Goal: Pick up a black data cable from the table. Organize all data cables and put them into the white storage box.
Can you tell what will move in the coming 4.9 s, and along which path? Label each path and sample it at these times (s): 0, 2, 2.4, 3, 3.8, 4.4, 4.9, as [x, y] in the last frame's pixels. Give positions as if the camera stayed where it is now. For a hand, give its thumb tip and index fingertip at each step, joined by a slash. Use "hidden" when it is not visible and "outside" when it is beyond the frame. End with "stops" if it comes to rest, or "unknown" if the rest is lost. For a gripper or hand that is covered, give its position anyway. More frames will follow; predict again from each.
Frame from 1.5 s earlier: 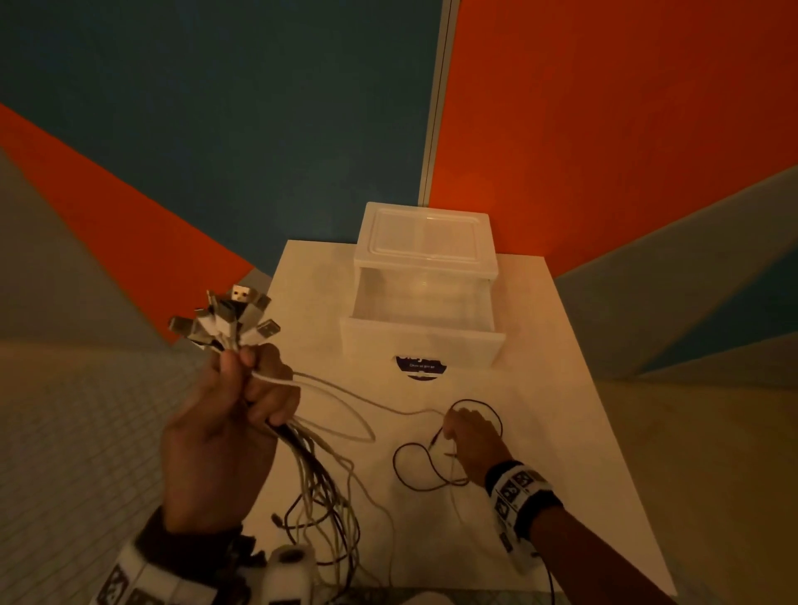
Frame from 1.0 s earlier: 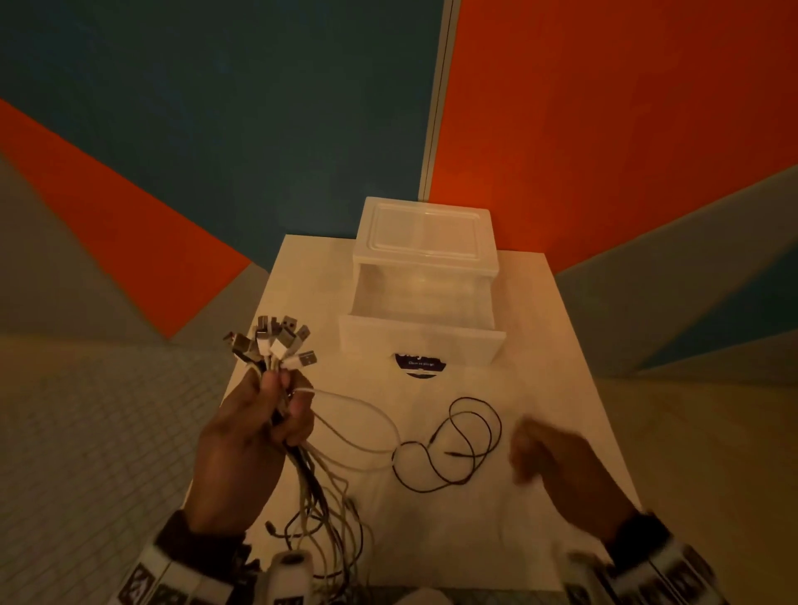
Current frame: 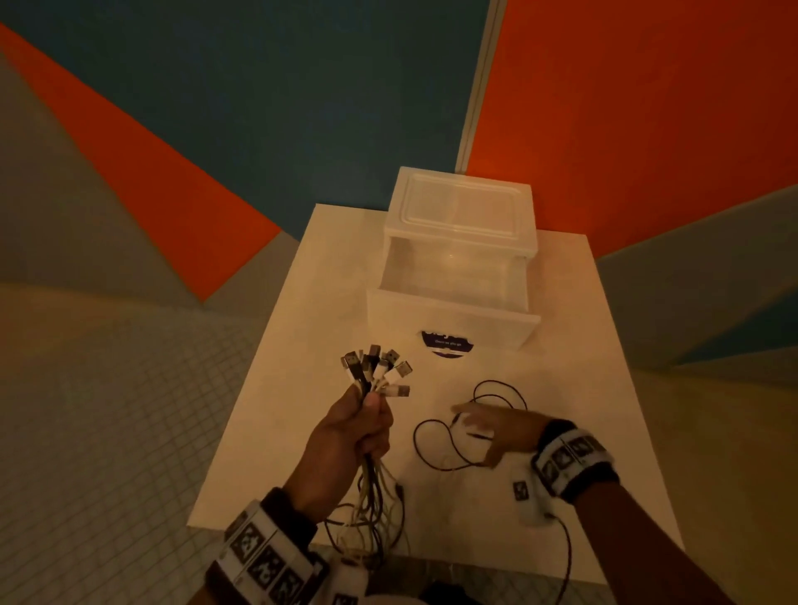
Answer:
bundle of black and white data cables: [370, 468] [349, 420] [413, 440] [392, 397] [431, 410] [479, 345] [470, 313]
black data cable: [459, 428] [431, 488] [493, 493] hidden hidden hidden hidden
left hand: [379, 397]/[384, 407] [320, 306]/[338, 333] [413, 324]/[423, 347] [340, 274]/[359, 298] [449, 455]/[452, 429] [421, 336]/[441, 381] [420, 228]/[423, 251]

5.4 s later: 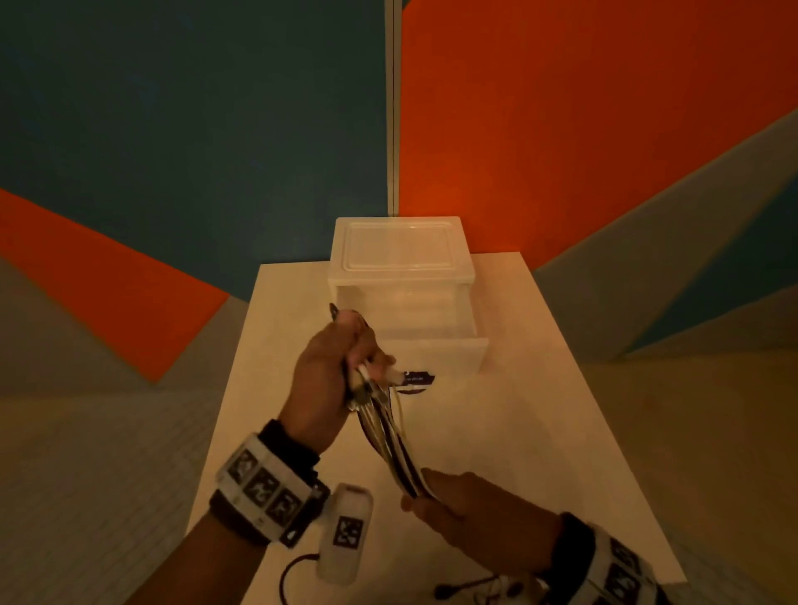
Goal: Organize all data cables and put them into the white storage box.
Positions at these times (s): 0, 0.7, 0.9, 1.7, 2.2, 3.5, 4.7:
bundle of black and white data cables: hidden [364, 438] [341, 442] [424, 365] hidden hidden hidden
left hand: [353, 312]/[357, 352] [430, 460]/[433, 465] [412, 470]/[422, 471] [386, 342]/[390, 352] [429, 335]/[428, 335] [400, 373]/[401, 368] [429, 394]/[437, 366]
right hand: [407, 498]/[403, 502] [404, 473]/[433, 487] [390, 450]/[415, 464] [423, 455]/[421, 406] [399, 488]/[409, 492] [467, 440]/[461, 430] [453, 372]/[430, 364]

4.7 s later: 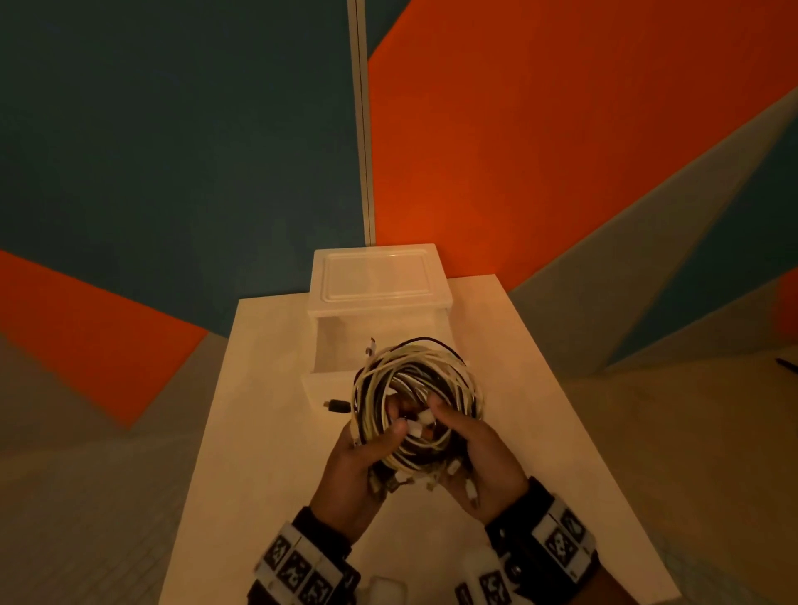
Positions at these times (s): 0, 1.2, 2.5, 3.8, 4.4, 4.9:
bundle of black and white data cables: [415, 405] [377, 269] [376, 259] [376, 259] hidden hidden
left hand: [410, 424]/[417, 395] [379, 330]/[373, 348] [359, 379]/[366, 372] [344, 350]/[336, 302] [339, 334]/[337, 304] [341, 336]/[339, 315]
right hand: [433, 400]/[410, 393] [394, 331]/[396, 336] [418, 352]/[428, 351] [409, 344]/[417, 292] [406, 328]/[414, 299] [408, 329]/[417, 307]

